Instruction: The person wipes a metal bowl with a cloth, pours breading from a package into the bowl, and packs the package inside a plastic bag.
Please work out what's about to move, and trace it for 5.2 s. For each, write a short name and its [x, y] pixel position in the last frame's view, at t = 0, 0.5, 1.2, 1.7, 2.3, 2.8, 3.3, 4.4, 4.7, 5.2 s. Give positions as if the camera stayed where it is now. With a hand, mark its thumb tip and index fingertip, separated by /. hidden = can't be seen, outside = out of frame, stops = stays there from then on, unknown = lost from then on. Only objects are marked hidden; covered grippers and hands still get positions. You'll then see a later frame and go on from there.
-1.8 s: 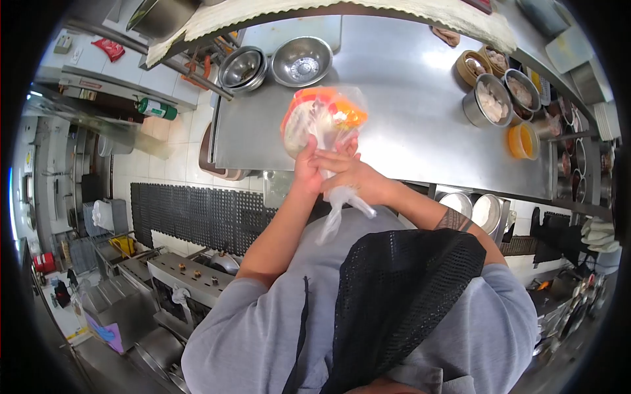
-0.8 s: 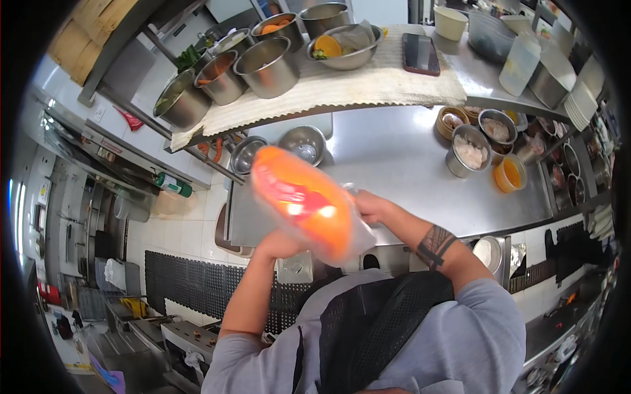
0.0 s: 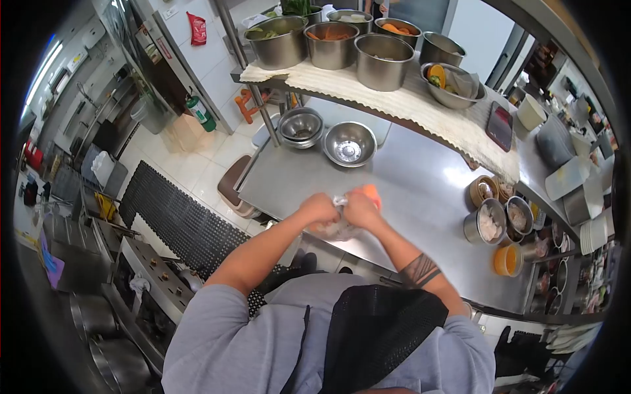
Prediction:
clear plastic bag with orange breading package: [353, 209] [333, 198] [327, 201] [319, 204] [319, 205] [323, 200] [341, 192] [361, 198] [360, 192] [286, 211]
left hand: [335, 214]/[332, 214] [337, 201]/[350, 210] [343, 200]/[363, 210] [334, 200]/[353, 214] [332, 202]/[356, 210] [344, 200]/[359, 208] [359, 208]/[365, 208] [354, 224]/[351, 217] [356, 222]/[355, 217] [303, 245]/[303, 242]
right hand: [346, 209]/[346, 205] [357, 209]/[359, 209] [360, 214]/[366, 205] [361, 212]/[360, 203] [359, 207]/[359, 206] [356, 210]/[359, 192] [354, 217]/[362, 202] [362, 230]/[363, 217] [358, 235]/[361, 214] [288, 246]/[287, 227]

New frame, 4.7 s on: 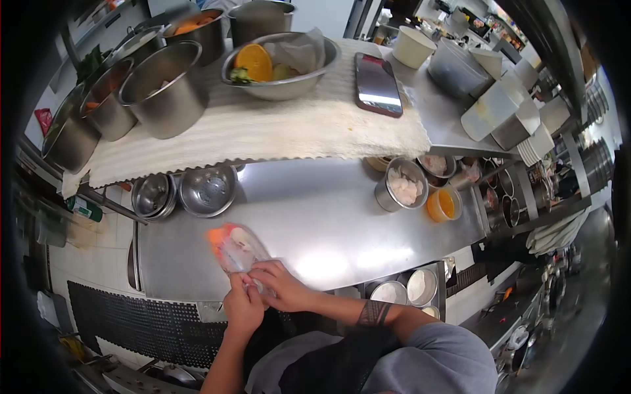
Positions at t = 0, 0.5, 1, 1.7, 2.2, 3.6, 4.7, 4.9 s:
clear plastic bag with orange breading package: [237, 249] [180, 315] [145, 388] [121, 306] [82, 294] [48, 310] hidden hidden
left hand: [251, 285]/[247, 281] [215, 350]/[213, 348] outside/[137, 387] [90, 369]/[94, 371] [83, 360]/[86, 360] unknown
right hand: [263, 293]/[251, 274] [209, 338]/[195, 322] [158, 375]/[149, 373] [120, 304]/[123, 299] [79, 289]/[81, 287] unknown

